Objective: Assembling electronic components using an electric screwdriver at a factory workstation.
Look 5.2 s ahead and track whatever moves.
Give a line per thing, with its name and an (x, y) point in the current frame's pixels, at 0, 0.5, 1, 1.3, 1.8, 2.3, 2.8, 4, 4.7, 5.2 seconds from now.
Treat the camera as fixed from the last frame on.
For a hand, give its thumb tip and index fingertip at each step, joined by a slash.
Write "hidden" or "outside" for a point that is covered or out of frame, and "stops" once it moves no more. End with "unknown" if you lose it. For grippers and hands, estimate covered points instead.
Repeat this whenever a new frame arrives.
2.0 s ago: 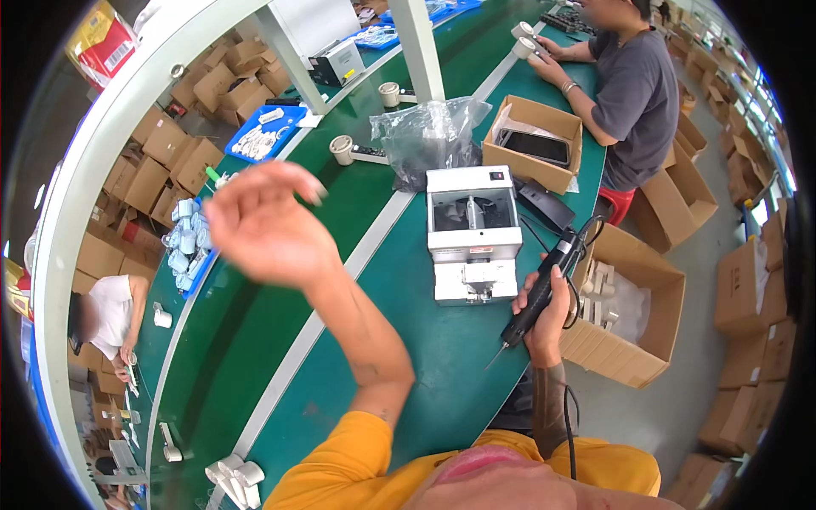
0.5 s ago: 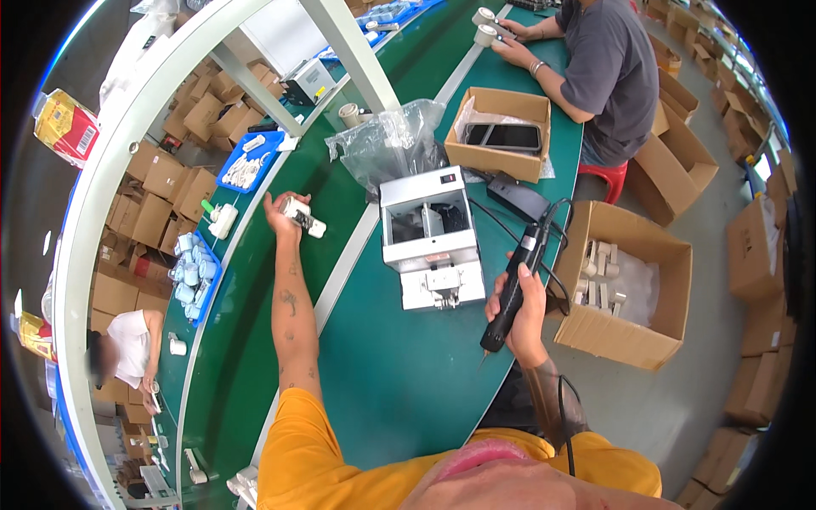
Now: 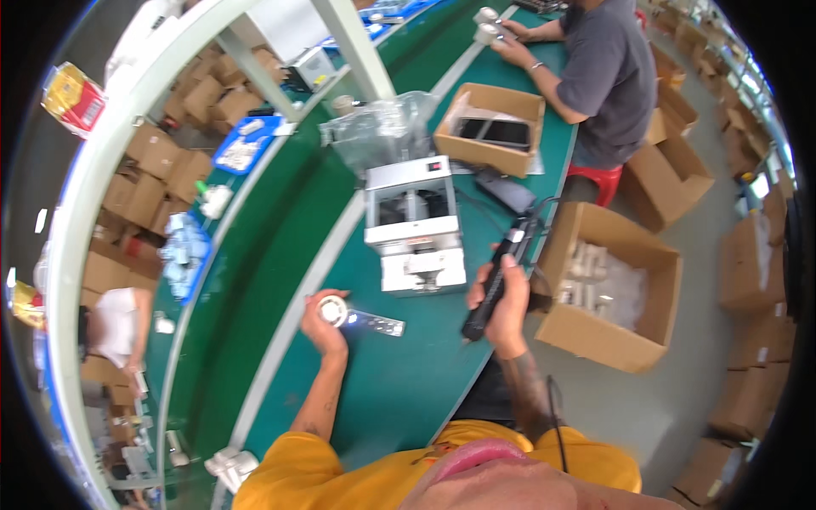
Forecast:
black electric screwdriver: (497, 278) (493, 278) (509, 277) (513, 248) (388, 208) (402, 235) (427, 243) (389, 239) (417, 235) (424, 241)
white handheld fan with exposed circuit board: (358, 319) (370, 325) (406, 311) (414, 312) stops
left hand: (307, 297)/(336, 297) (314, 301)/(354, 306) (341, 294)/(380, 303) (347, 297)/(383, 306) stops
right hand: (510, 257)/(492, 247) (511, 252)/(487, 243) (537, 241)/(494, 240) (578, 235)/(492, 170) (367, 185)/(383, 177) (383, 235)/(399, 194) (413, 238)/(424, 199) (372, 214)/(390, 188) (406, 221)/(423, 218) (411, 240)/(430, 222)

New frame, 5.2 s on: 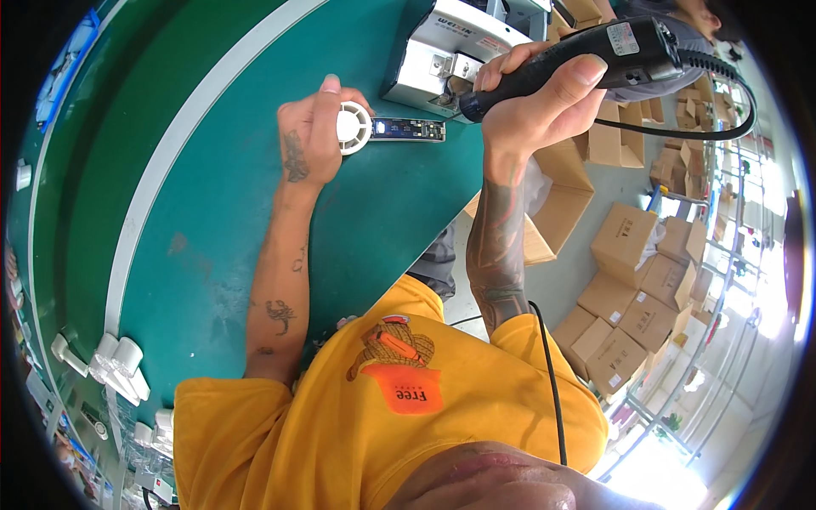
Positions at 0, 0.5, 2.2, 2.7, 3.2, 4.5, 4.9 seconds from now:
black electric screwdriver: (567, 70) (562, 41) (572, 40) (569, 68) (509, 56) (549, 74) (496, 82)
white handheld fan with exposed circuit board: (386, 129) (428, 141) (419, 146) (415, 145) (418, 142) (423, 152) (411, 156)
left hand: (332, 78)/(365, 110) (365, 90)/(390, 126) (368, 89)/(394, 124) (368, 89)/(392, 123) stops
right hand: (602, 72)/(556, 51) (677, 50)/outside (673, 65)/(605, 5) (651, 127)/(599, 24) (616, 80)/outside (644, 49)/(559, 5) (621, 110)/(519, 9)

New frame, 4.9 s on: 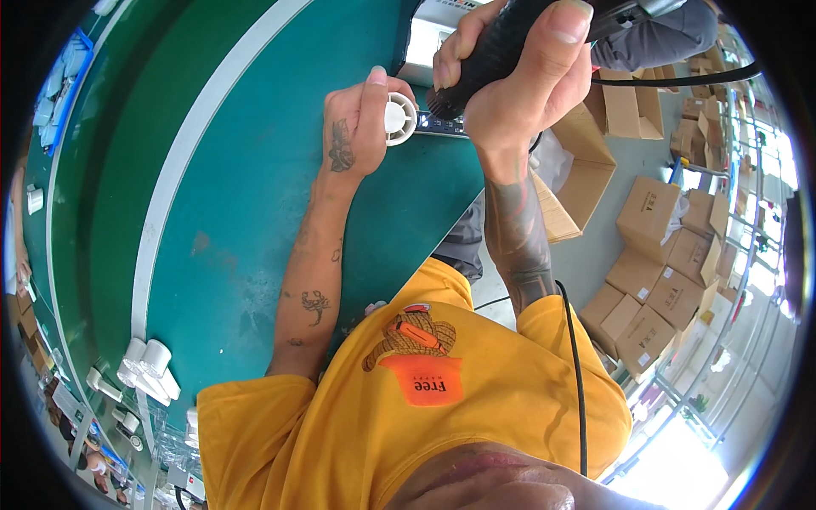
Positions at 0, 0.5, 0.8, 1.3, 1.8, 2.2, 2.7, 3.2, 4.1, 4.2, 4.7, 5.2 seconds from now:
black electric screwdriver: (510, 45) (561, 77) (597, 157) (628, 151) (538, 7) (536, 9) (606, 51) (532, 10) (531, 8) (539, 14) (535, 13) (561, 23)
white handheld fan with exposed circuit board: (430, 124) (423, 128) (339, 130) (99, 118) (72, 256) stops
left hand: (374, 71)/(408, 105) (372, 64)/(408, 98) (249, 93)/(299, 108) (89, 138)/(76, 156) (301, 62)/(282, 44) (295, 65)/(278, 46) (433, 87)/(446, 128) (431, 84)/(453, 108) (430, 84)/(464, 88) (432, 85)/(470, 89) (433, 85)/(462, 96) (430, 80)/(459, 93)
right hand: (640, 65)/outside (568, 135)/(508, 22) (633, 195)/(585, 86) (647, 195)/(592, 89) outside outside (731, 114)/outside outside outside outside outside unknown

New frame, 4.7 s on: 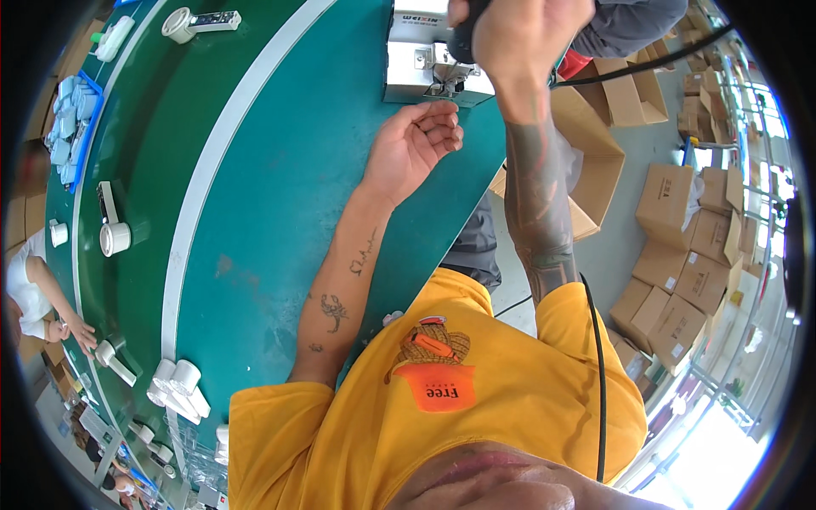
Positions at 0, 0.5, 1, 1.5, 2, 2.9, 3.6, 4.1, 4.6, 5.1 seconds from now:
black electric screwdriver: (474, 19) (496, 22) (482, 30) (480, 32) (478, 32) (581, 155) (509, 137) (543, 129) outside (549, 52)
white handheld fan with exposed circuit board: (199, 23) (199, 23) (199, 23) (199, 23) (199, 23) (199, 23) (199, 23) (272, 81) (440, 137) (429, 137)
left hand: (420, 103)/(449, 109) (415, 99)/(443, 107) (419, 98)/(448, 109) (428, 94)/(457, 100) (422, 96)/(451, 95) outside (189, 3)/outside (220, 120)/(215, 81) (379, 156)/(364, 110) (370, 155)/(357, 110)
right hand: outside outside outside outside outside (636, 166)/(603, 126) (554, 121)/(510, 106) (588, 111)/(538, 96) outside (592, 26)/(532, 11)

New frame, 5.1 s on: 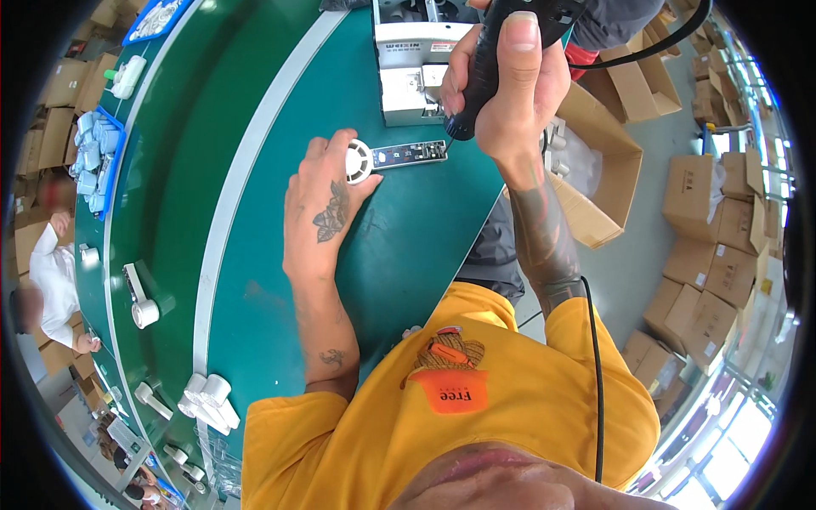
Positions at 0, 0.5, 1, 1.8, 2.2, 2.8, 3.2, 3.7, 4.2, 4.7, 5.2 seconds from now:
black electric screwdriver: (491, 57) (512, 63) (441, 38) (467, 55) (474, 58) (481, 57) (466, 65) (412, 48) (379, 76) (373, 79) (381, 81)
left hand: (370, 178)/(353, 139) (368, 177)/(348, 136) (364, 177)/(346, 136) (368, 180)/(345, 135) (364, 177)/(346, 136) (365, 177)/(348, 135) (363, 176)/(346, 134) (381, 173)/(364, 131) stops
right hand: (516, 20)/(475, 21) (512, 71)/(476, 43) outside (522, 23)/(475, 30) (510, 1)/(474, 9) (526, 6)/(487, 11) (497, 19)/(465, 23) outside outside/(377, 10) (360, 3)/(371, 18) (378, 4)/(382, 21)

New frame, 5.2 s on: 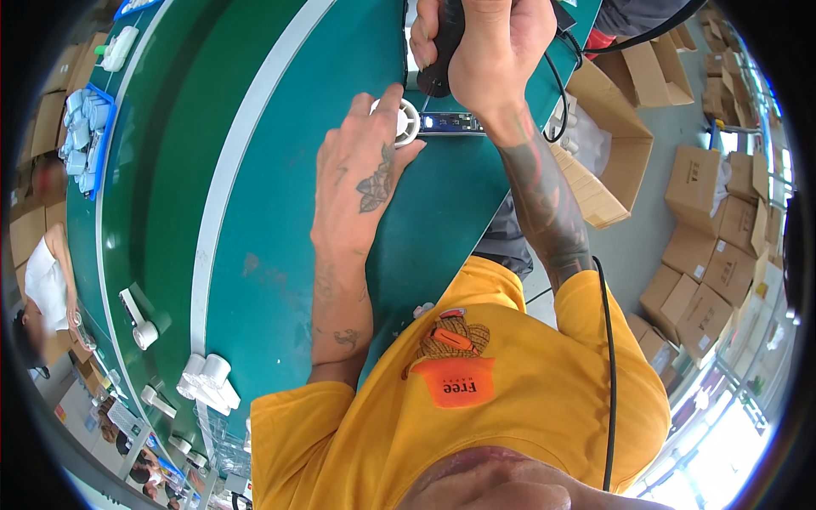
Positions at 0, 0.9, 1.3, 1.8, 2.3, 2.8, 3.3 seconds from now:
black electric screwdriver: (446, 36) (489, 19) (460, 44) (462, 35) (578, 79) (521, 98) (514, 103)
white handheld fan with exposed circuit board: (435, 122) (433, 121) (432, 120) (417, 122) (378, 160) (146, 129) (124, 160)
left hand: (412, 141)/(397, 90) (409, 143)/(390, 92) (408, 140)/(392, 92) (407, 141)/(397, 90) (347, 203)/(341, 155) (142, 70)/(114, 68) outside
right hand: outside outside outside (410, 28)/(427, 6) (640, 68)/(569, 23) (560, 75)/(523, 68) (549, 78)/(510, 78)

